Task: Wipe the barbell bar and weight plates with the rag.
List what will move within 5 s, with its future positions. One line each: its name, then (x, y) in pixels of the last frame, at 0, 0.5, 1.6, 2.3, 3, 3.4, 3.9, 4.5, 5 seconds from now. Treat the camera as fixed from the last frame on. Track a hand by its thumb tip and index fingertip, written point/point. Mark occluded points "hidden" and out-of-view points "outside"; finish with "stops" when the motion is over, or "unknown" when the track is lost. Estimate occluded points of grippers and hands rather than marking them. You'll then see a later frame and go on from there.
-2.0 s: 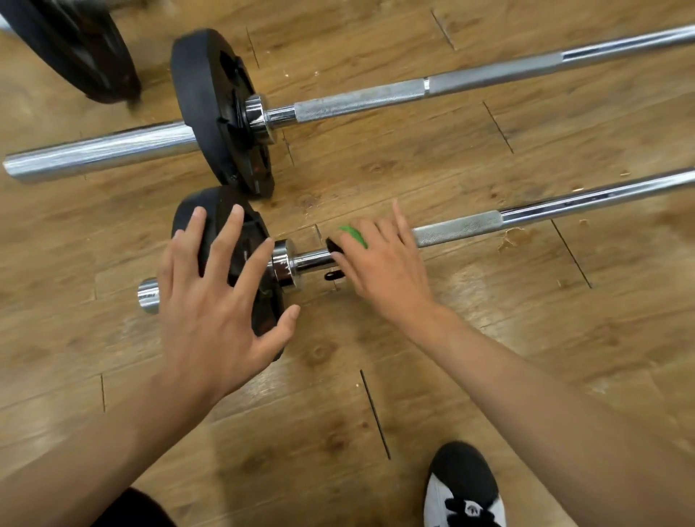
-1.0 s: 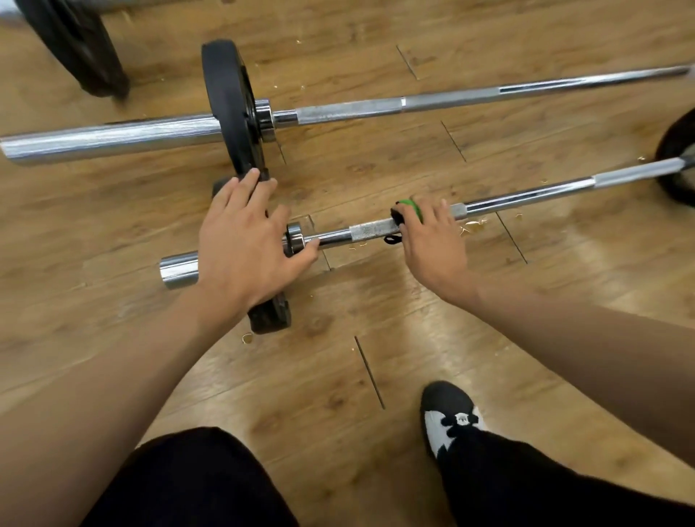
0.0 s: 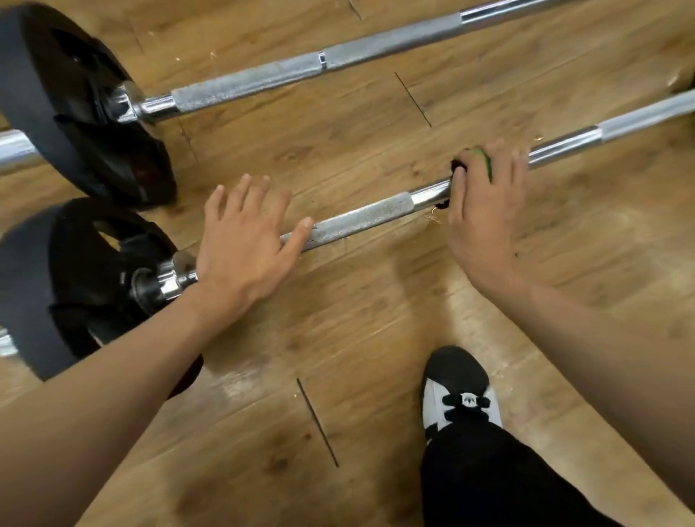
green and black rag: (472, 168) (518, 149) (530, 215) (450, 275) (383, 258) (476, 205) (484, 164) (465, 162) (463, 165)
short chrome barbell with black plates: (510, 166) (508, 169) (545, 233) (562, 252) (531, 226) (527, 202) (505, 175) (501, 161) (505, 164)
left hand: (306, 217)/(285, 197) (307, 219)/(284, 201) (331, 294)/(299, 267) (342, 316)/(308, 285) (327, 278)/(305, 258) (317, 254)/(293, 240) (320, 231)/(283, 210) (319, 219)/(280, 205) (320, 221)/(278, 207)
right hand: (466, 169)/(463, 163) (518, 146)/(514, 149) (532, 214)/(527, 210) (440, 270)/(440, 267) (372, 266)/(367, 244) (467, 204)/(468, 191) (483, 160)/(480, 152) (453, 166)/(454, 154) (456, 171)/(456, 154)

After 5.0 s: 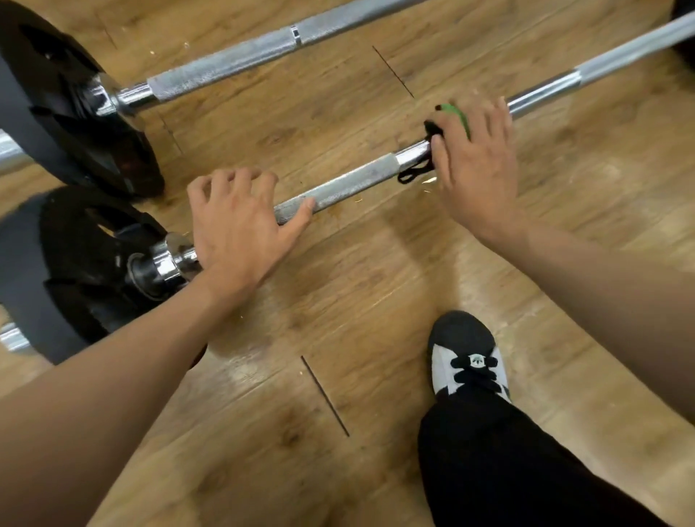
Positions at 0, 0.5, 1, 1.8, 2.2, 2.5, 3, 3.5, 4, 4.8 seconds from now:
green and black rag: (445, 126) (340, 174) (373, 160) (348, 164) (350, 162) (469, 112) (481, 122) (506, 107) (530, 94) (578, 92)
short chrome barbell with black plates: (486, 118) (474, 120) (492, 116) (469, 132) (477, 126) (484, 121) (471, 134) (473, 135) (476, 130) (499, 148)
left hand: (308, 195)/(266, 188) (310, 194)/(260, 190) (305, 194)/(261, 186) (300, 197)/(250, 188) (316, 186)/(278, 177) (374, 190)/(360, 147) (409, 201)/(420, 134) (410, 209)/(421, 138) (411, 211)/(420, 136) (430, 253)/(435, 162)
right hand: (439, 133)/(438, 116) (337, 181)/(329, 162) (365, 174)/(362, 158) (347, 172)/(341, 168) (349, 170)/(341, 161) (467, 118)/(458, 108) (476, 132)/(461, 114) (494, 114)/(486, 106) (510, 98)/(508, 91) (573, 98)/(571, 60)

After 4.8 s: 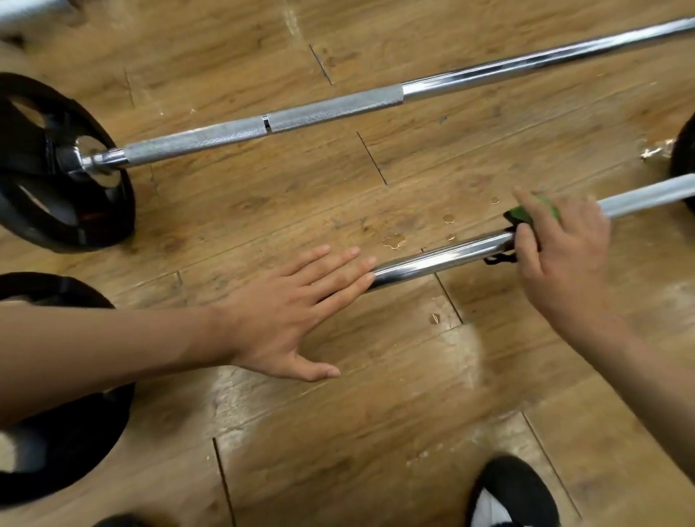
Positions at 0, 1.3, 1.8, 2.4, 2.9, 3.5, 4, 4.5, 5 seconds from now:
green and black rag: (528, 215) (435, 302) (414, 282) (458, 256) (415, 233) (508, 198) (507, 193) (694, 146) (672, 164)
short chrome barbell with black plates: (437, 261) (425, 317) (417, 293) (410, 279) (383, 251) (437, 228) (477, 212) (438, 224) (435, 244)
left hand: (344, 361)/(366, 266) (348, 400)/(382, 319) (341, 376)/(374, 295) (339, 351)/(370, 274) (331, 327)/(358, 242) (335, 309)/(358, 234) (463, 282)/(479, 207) (491, 256)/(508, 191) (497, 280)/(520, 209)
right hand: (523, 221)/(522, 184) (420, 307)/(412, 293) (399, 288)/(396, 282) (445, 254)/(444, 237) (403, 244)/(402, 220) (507, 212)/(492, 188) (501, 194)/(499, 186) (689, 135)/(673, 149) (681, 160)/(662, 166)

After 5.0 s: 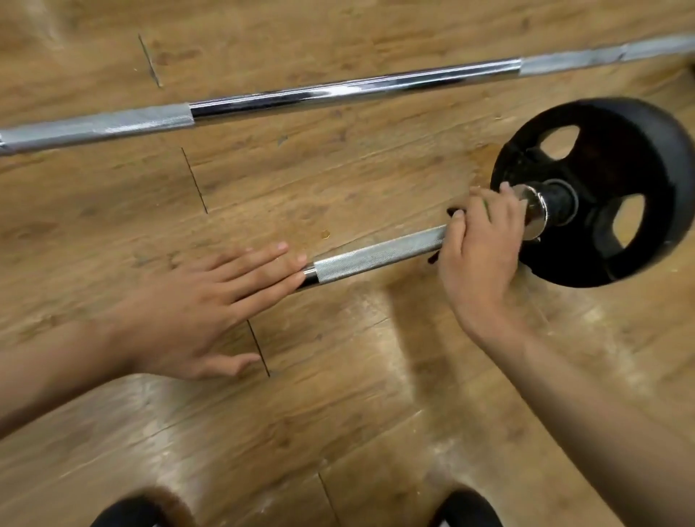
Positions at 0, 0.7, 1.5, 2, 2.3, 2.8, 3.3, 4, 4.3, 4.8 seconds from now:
green and black rag: (460, 215) (432, 239) (447, 280) (499, 314) (384, 364) (479, 340) (515, 310) (361, 284) (479, 216) (396, 219)
short chrome barbell with black plates: (190, 306) (196, 318) (201, 374) (196, 434) (210, 452) (211, 464) (203, 431) (200, 338) (197, 313) (193, 281)
left hand: (266, 344)/(296, 263) (267, 362)/(297, 274) (279, 426)/(312, 330) (293, 474)/(325, 383) (302, 487)/(328, 388) outside/(331, 404) (301, 502)/(331, 381) (282, 392)/(306, 287) (292, 364)/(301, 263) (287, 328)/(293, 233)
right hand: (463, 213)/(457, 215) (415, 240)/(416, 225) (429, 281)/(428, 268) (498, 300)/(495, 294) (377, 373)/(373, 351) (462, 340)/(456, 329) (503, 308)/(497, 296) (385, 267)/(372, 253) (483, 224)/(487, 198) (381, 220)/(376, 206)

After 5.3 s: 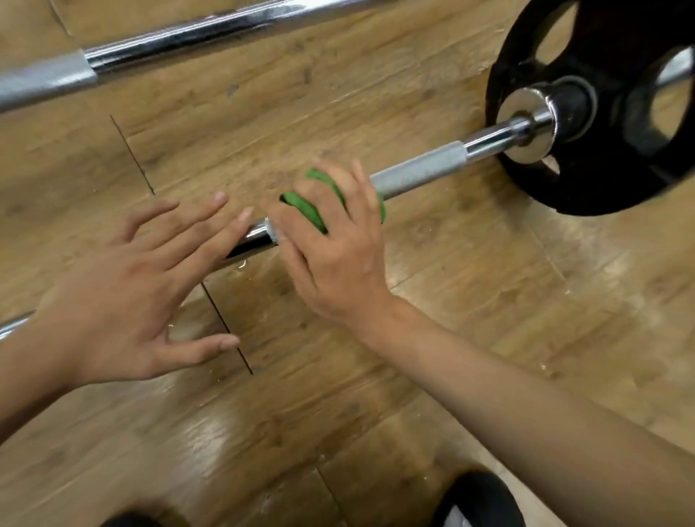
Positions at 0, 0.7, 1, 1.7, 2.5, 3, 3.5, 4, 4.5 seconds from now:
green and black rag: (316, 204) (428, 162) (420, 172) (464, 141) (540, 93) (559, 134) (565, 157) (572, 189) (565, 196)
short chrome barbell with black plates: (125, 283) (96, 301) (52, 323) (183, 309) (327, 220) (361, 280) (384, 312) (385, 331) (374, 384)
left hand: (243, 323)/(243, 208) (242, 311)/(243, 207) (243, 320)/(249, 218) (357, 279)/(343, 187) (474, 173)/(442, 117) (504, 248)/(496, 157) (510, 278)/(500, 180) (524, 303)/(511, 202) (545, 347)/(528, 233)
right hand: (287, 212)/(276, 197) (414, 174)/(411, 142) (405, 176)/(398, 153) (456, 154)/(440, 115) (520, 110)/(550, 17) (544, 164)/(571, 85) (569, 179)/(581, 118) (565, 207)/(568, 168) (561, 217)/(553, 193)

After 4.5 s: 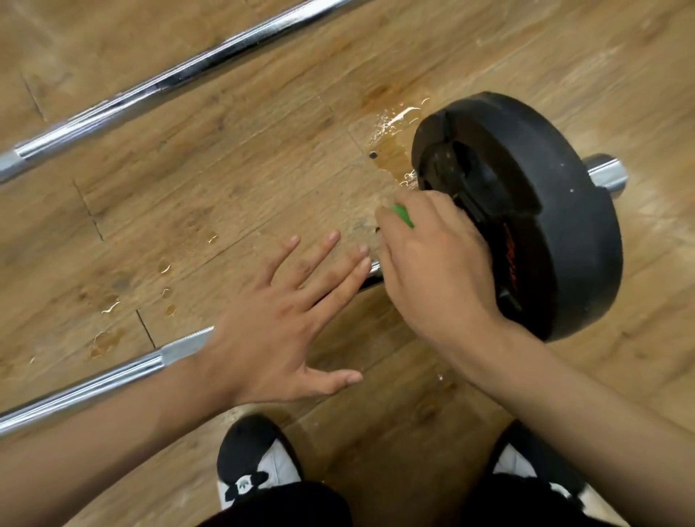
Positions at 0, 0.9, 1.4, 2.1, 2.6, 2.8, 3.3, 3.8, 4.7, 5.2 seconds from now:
green and black rag: (402, 217) (433, 285) (407, 204) (402, 194) outside (628, 140) (512, 92) (454, 66) (460, 28) (450, 43)
short chrome barbell with black plates: (49, 405) (48, 450) (42, 368) (45, 318) (144, 337) (144, 337) (164, 303) (156, 241) (402, 97) (215, 191)
left hand: (364, 364)/(360, 257) (372, 398)/(381, 296) (357, 314)/(360, 228) (348, 284)/(341, 195) (499, 155)/(483, 22) (602, 162)/(603, 24) (511, 51)/outside (507, 43)/outside (478, 62)/outside (479, 67)/outside
right hand: (398, 238)/(393, 215) (427, 298)/(419, 258) (383, 217)/(391, 193) (392, 196)/(384, 158) outside (668, 121)/(681, 73) (527, 100)/(517, 70) (461, 60)/(452, 25) (449, 43)/outside (431, 63)/outside

